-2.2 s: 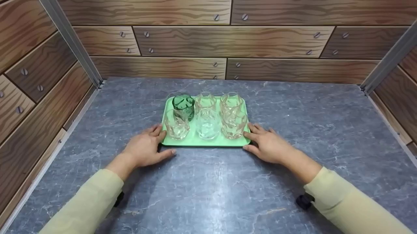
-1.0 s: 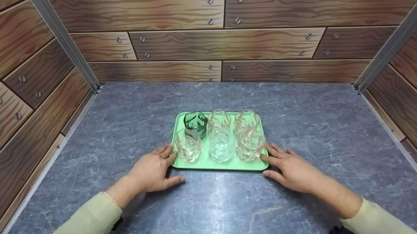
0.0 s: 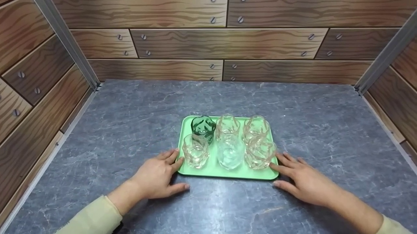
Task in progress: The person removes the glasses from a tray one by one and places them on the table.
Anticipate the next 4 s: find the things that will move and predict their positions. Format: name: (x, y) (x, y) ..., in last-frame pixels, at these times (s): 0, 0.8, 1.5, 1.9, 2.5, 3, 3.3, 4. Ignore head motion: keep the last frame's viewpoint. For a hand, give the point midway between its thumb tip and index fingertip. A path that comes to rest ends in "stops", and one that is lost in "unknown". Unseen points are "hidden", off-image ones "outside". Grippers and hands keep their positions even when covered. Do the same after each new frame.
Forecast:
pink faceted glass: (260, 153) (260, 153) (261, 153) (261, 152) (291, 137) (297, 109) (289, 105) (277, 105)
left hand: (193, 173) (192, 173) (191, 165) stops
right hand: (274, 174) (274, 150) (265, 152) (265, 151) (295, 134) (303, 105) (294, 101) (283, 101)

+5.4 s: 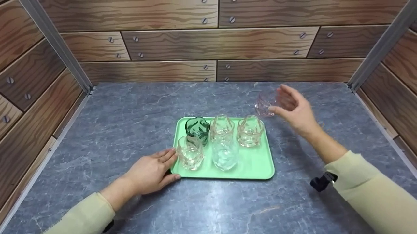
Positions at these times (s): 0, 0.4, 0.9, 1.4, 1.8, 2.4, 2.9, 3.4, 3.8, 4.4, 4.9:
pink faceted glass: (250, 131) (250, 131) (250, 131) (250, 131) (252, 131) (273, 111) (300, 96) (302, 102) (298, 106) (295, 108) (294, 108)
right hand: (279, 101) (261, 119) (255, 128) (255, 128) (256, 127) (278, 109) (304, 93) (306, 98) (304, 101) (301, 103) (299, 104)

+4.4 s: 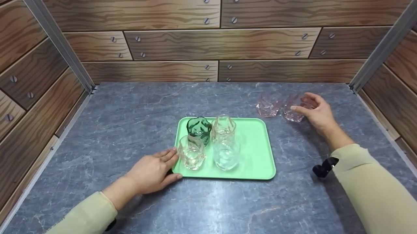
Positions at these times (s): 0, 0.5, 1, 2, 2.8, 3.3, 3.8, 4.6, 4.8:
pale blue faceted glass: (227, 154) (227, 154) (227, 154) (227, 154) (227, 154) (227, 154) (228, 154) (259, 133) (268, 127)
right hand: (302, 104) (301, 105) (309, 99) (255, 129) (234, 149) (232, 150) (231, 151) (264, 134) (274, 127)

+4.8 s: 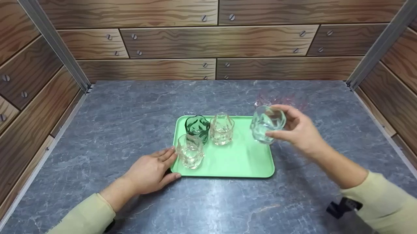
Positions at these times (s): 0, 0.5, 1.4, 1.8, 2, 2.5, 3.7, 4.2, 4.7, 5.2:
pale blue faceted glass: (267, 125) (284, 118) (282, 123) (282, 123) (281, 123) (281, 123) hidden hidden hidden hidden
right hand: (273, 125) (289, 117) (285, 122) (284, 122) (284, 122) (284, 122) (231, 123) (225, 126) (224, 127) (227, 125)

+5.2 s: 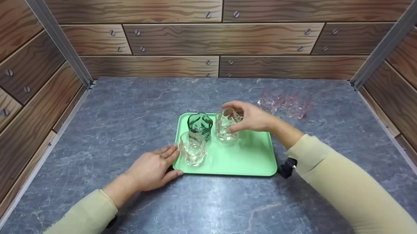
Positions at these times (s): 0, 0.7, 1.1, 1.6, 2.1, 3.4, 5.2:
pink faceted glass: (228, 125) (265, 108) (294, 106) (321, 109) (319, 119) (309, 124) (309, 125)
right hand: (230, 123) (267, 106) (298, 102) (321, 106) (321, 116) (309, 120) (232, 132)

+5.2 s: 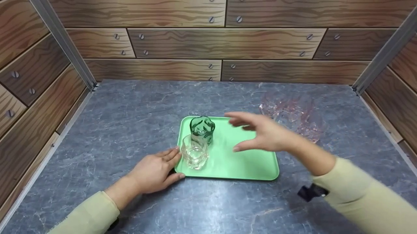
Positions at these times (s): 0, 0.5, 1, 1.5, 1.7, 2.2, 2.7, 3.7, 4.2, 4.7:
clear faceted glass: (195, 152) (195, 152) (195, 152) (195, 152) (195, 152) (201, 153) (222, 148) (280, 139) (293, 144) (296, 149)
right hand: (235, 135) (208, 150) (199, 150) (198, 151) (200, 151) (208, 152) (229, 148) (286, 139) (300, 143) (301, 148)

